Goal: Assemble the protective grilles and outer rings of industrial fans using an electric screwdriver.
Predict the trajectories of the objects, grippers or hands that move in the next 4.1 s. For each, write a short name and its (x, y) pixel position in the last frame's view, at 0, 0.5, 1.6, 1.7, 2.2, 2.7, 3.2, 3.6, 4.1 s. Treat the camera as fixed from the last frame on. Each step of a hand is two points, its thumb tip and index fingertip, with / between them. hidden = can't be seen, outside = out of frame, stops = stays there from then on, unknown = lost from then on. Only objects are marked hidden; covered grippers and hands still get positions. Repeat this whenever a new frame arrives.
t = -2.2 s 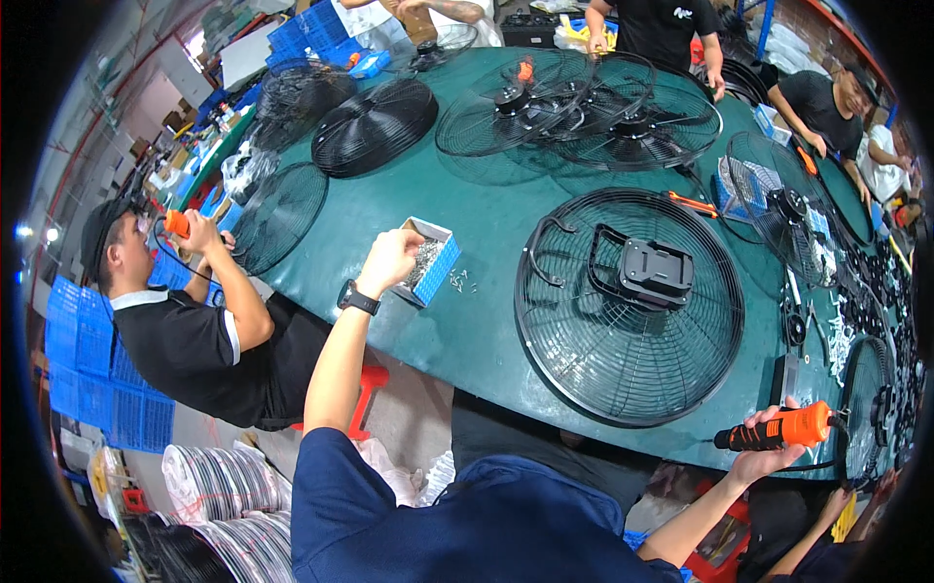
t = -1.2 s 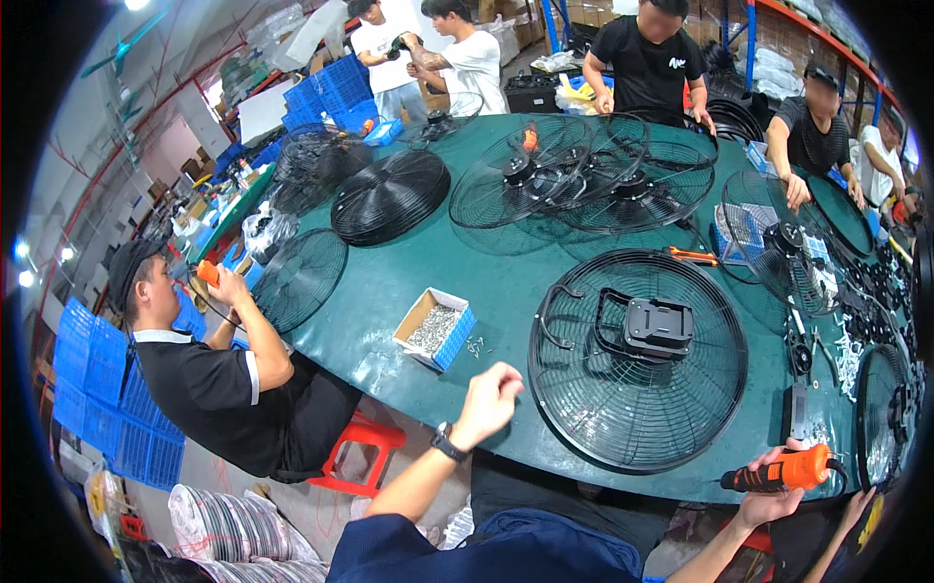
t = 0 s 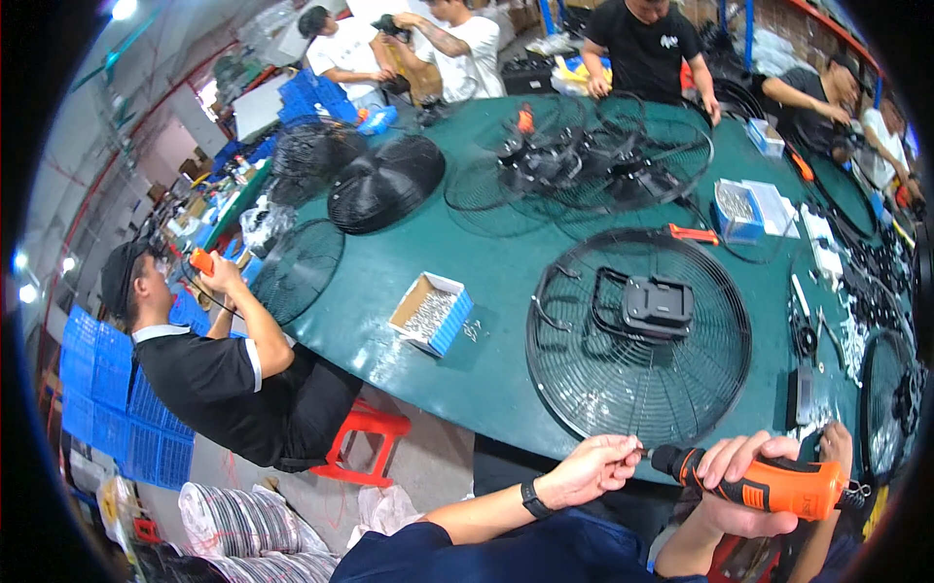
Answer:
orange and black electric screwdriver: (752, 480) (744, 467) (716, 447) (715, 449) (733, 472) (746, 505) (739, 528) (727, 514) (694, 449)
small silver screw: (641, 450) (634, 441) hidden hidden (628, 450) (647, 461) (652, 478) (636, 472) (620, 455)
left hand: (630, 438)/(638, 448) (623, 434)/(633, 439) (613, 431)/(610, 449) (613, 430)/(609, 449) (621, 446)/(626, 457) (633, 458)/(646, 458) (642, 472)/(651, 475) (628, 467)/(632, 477) (614, 456)/(622, 475)
right hand: (785, 529)/(771, 443) (786, 509)/(760, 427) (780, 482)/(751, 403) (776, 487)/(748, 405) (776, 514)/(746, 437) (768, 557)/(761, 475) outside/(753, 504) (727, 582)/(736, 488) (714, 502)/(684, 415)

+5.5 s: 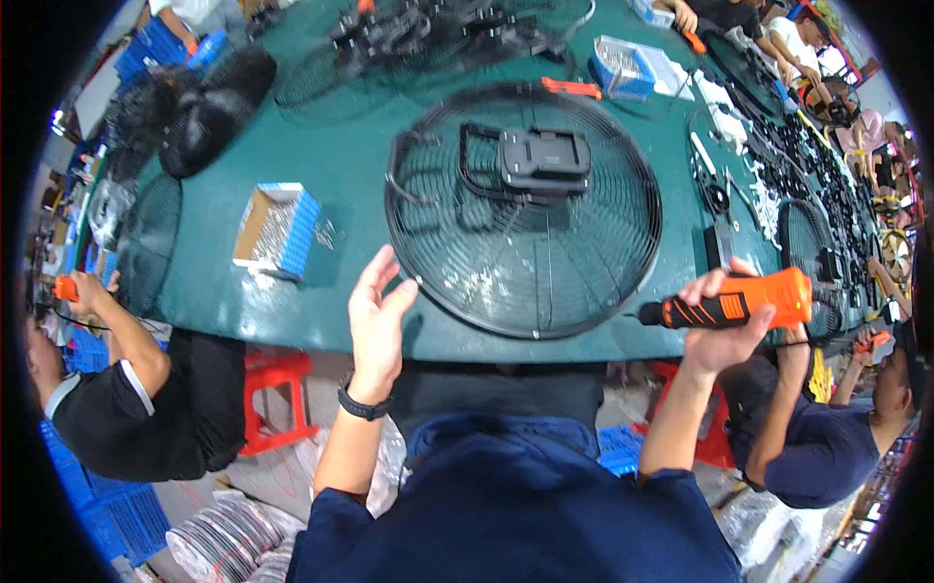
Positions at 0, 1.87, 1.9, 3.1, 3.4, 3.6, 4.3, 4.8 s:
orange and black electric screwdriver: (727, 303) (716, 289) (717, 289) (725, 333) (714, 368) (715, 363) (741, 410) (724, 392)
black fan grille assembly with base and handle: (522, 210) (491, 233) stops
small silver screw: hidden hidden hidden hidden (555, 347) (559, 349) (596, 368) (603, 353)
left hand: (415, 283)/(391, 247) (290, 248)/(285, 236) (291, 245)/(286, 233) (513, 340)/(523, 332) (538, 337)/(552, 338) (542, 341)/(555, 344) (581, 363)/(593, 370) (599, 355)/(612, 361)
right hand: (774, 314)/(733, 260) (734, 276)/(727, 260) (734, 277)/(727, 260) (797, 361)/(748, 283) (784, 416)/(749, 324) (787, 410)/(749, 323) (778, 471)/(762, 381) (767, 461)/(744, 354)

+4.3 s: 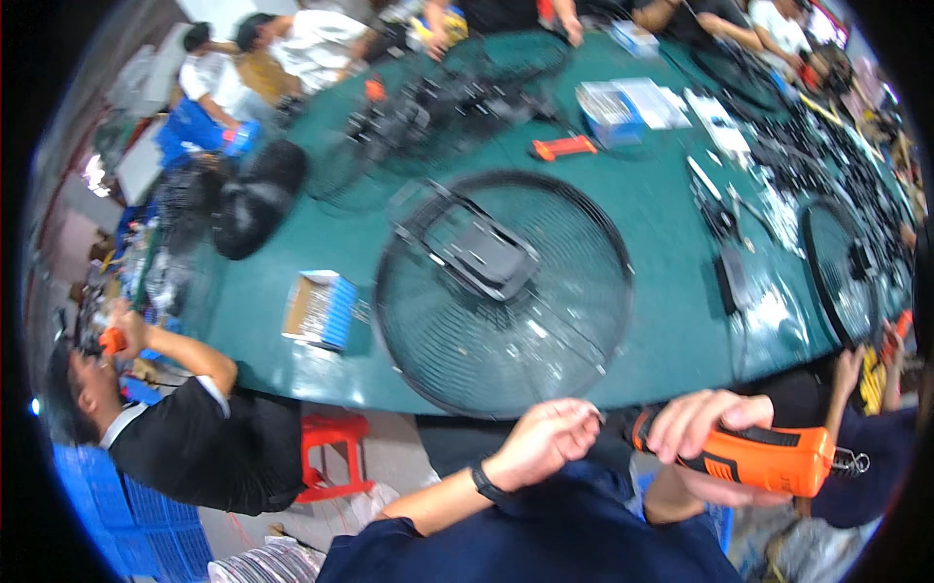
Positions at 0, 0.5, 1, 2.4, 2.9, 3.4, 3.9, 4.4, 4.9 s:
orange and black electric screwdriver: (730, 447) (717, 434) (636, 467) (538, 426) (531, 411) (514, 416) (572, 423) (679, 285) (679, 285)
small silver screw: (597, 414) (610, 398) (534, 429) (440, 411) (473, 418) hidden hidden hidden hidden
left hand: (582, 409)/(595, 415) (607, 400)/(619, 405) (527, 427)/(537, 430) (516, 440)/(512, 437) (515, 427)/(504, 422) (514, 429)/(489, 424) (506, 424)/(485, 426) (489, 414)/(473, 415) (443, 397)/(444, 397)
right hand: (771, 512)/(737, 417) (755, 502)/(720, 388) (652, 526)/(606, 433) (485, 455)/(476, 400) (477, 449)/(469, 374) (475, 442)/(467, 394) (506, 437)/(503, 374) (653, 258)/(674, 227) (487, 287)/(499, 243)

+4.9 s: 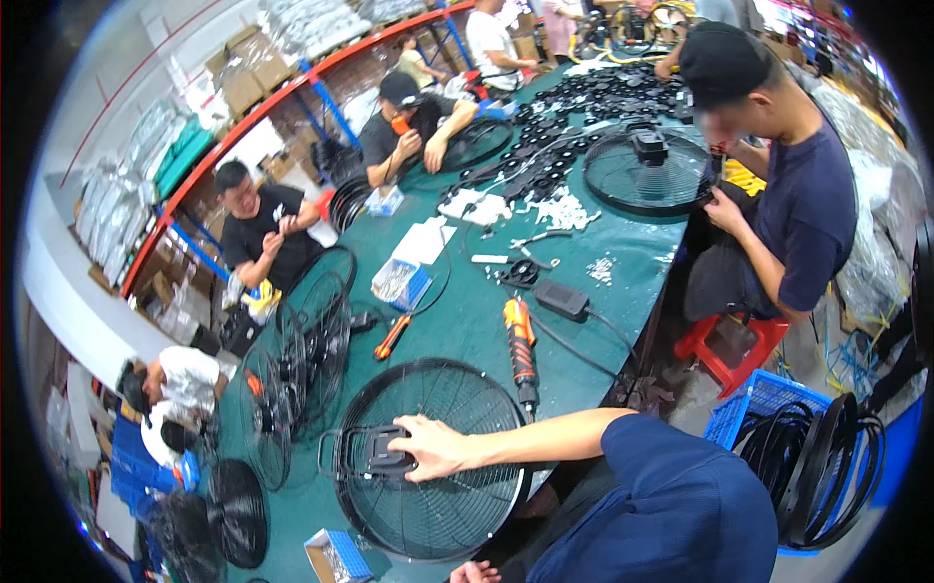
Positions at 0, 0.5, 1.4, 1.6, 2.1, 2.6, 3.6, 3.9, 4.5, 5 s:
black fan grille assembly with base and handle: (432, 459) (427, 315) (547, 268) (528, 227) (538, 160) (517, 147) stops
black outer fan ring: hidden hidden hidden hidden hidden hidden hidden hidden (866, 439) (904, 343)
left hand: (468, 560)/(470, 560) (379, 513)/(365, 492) (493, 378)/(485, 342) (505, 426)/(481, 385) (512, 492)/(497, 482) (522, 488)/(508, 479) (523, 489)/(509, 452) (535, 486)/(505, 450) (540, 487)/(508, 452) (534, 492)/(515, 456)
right hand: (412, 476)/(393, 446) (467, 314)/(425, 323) (658, 319)/(649, 288) (641, 255)/(618, 255) (558, 162)/(555, 170) (532, 191)/(552, 180) (807, 418)/(806, 417) (783, 460)/(808, 448) (882, 444)/(891, 436) unknown

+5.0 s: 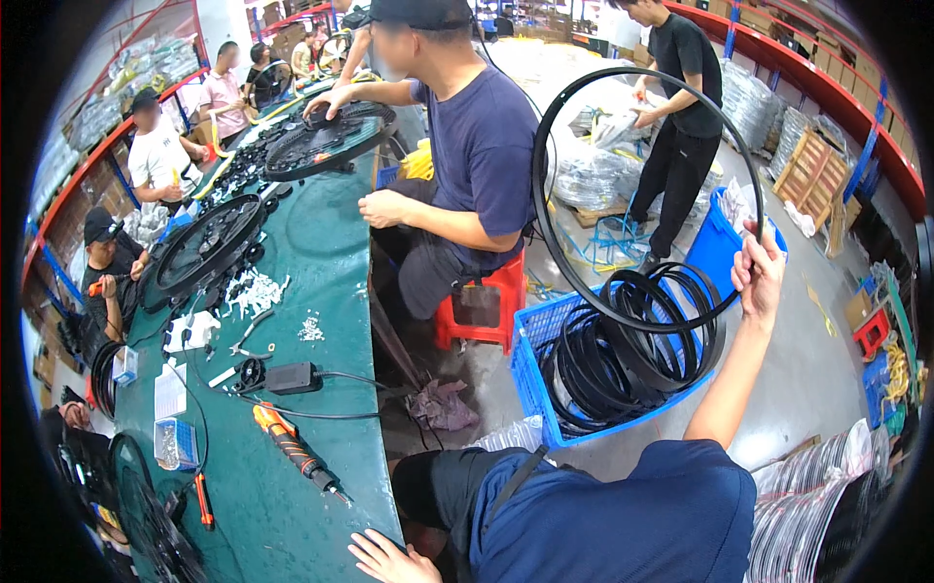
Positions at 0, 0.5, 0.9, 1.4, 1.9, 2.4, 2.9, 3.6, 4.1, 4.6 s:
orange and black electric screwdriver: (296, 446) (296, 446) (296, 446) (296, 446) (277, 447) (265, 409) (224, 506) stops
black outer fan ring: (648, 200) (518, 184) (249, 313) (247, 523) outside outside outside (249, 577) (214, 570) (218, 562)
left hand: (410, 545)/(364, 531) (409, 534)/(367, 525) (345, 519)/(268, 510) outside unknown
right hand: (752, 237)/(745, 221) (709, 221)/(686, 206) (498, 267)/(459, 272) (307, 359)/(282, 318) (305, 473)/(290, 449) (301, 404)/(287, 405) (213, 450)/(191, 424) (224, 441)/(202, 415) (221, 444)/(201, 421) (220, 429)/(203, 410)

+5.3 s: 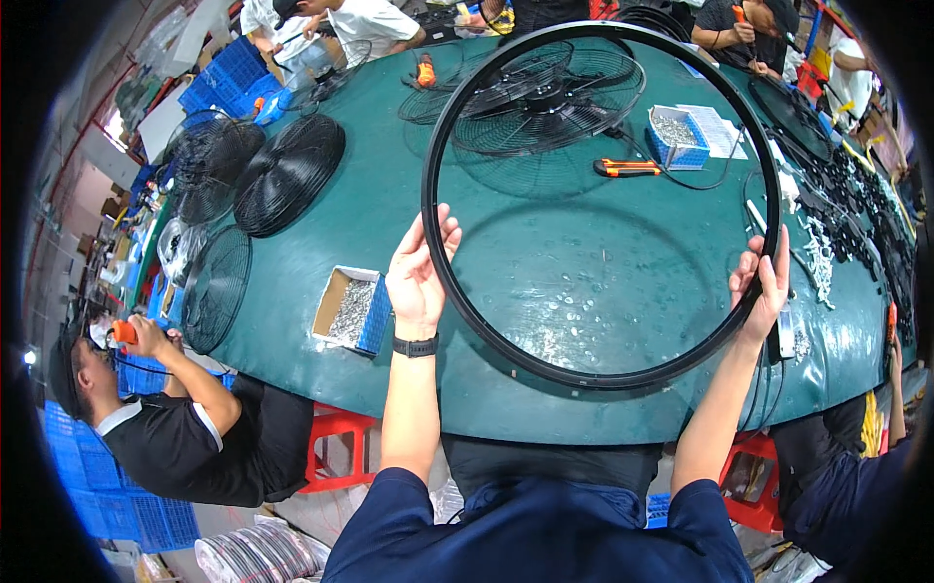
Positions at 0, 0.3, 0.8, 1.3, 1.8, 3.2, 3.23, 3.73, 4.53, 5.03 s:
black outer fan ring: (601, 206) (597, 196) (613, 174) (616, 169) (615, 171) (595, 223) (593, 223) (600, 219) (648, 209) (400, 283)
left hand: (425, 243)/(431, 208) (411, 237)/(422, 211) (405, 239)/(408, 208) (408, 252)/(406, 213) (449, 263)/(428, 212) (408, 244)/(415, 222) (412, 245)/(418, 222) (412, 255)/(416, 223) (488, 260)/(483, 208) (385, 383)/(278, 342)
right hand: (767, 258)/(780, 225) (763, 261)/(780, 224) (779, 287)/(796, 240) (756, 255)/(761, 236) (754, 262)/(761, 226) (755, 254)/(760, 224) (758, 256)/(763, 226) (766, 259)/(763, 226) (727, 388)/(766, 279) (436, 422)/(418, 394)

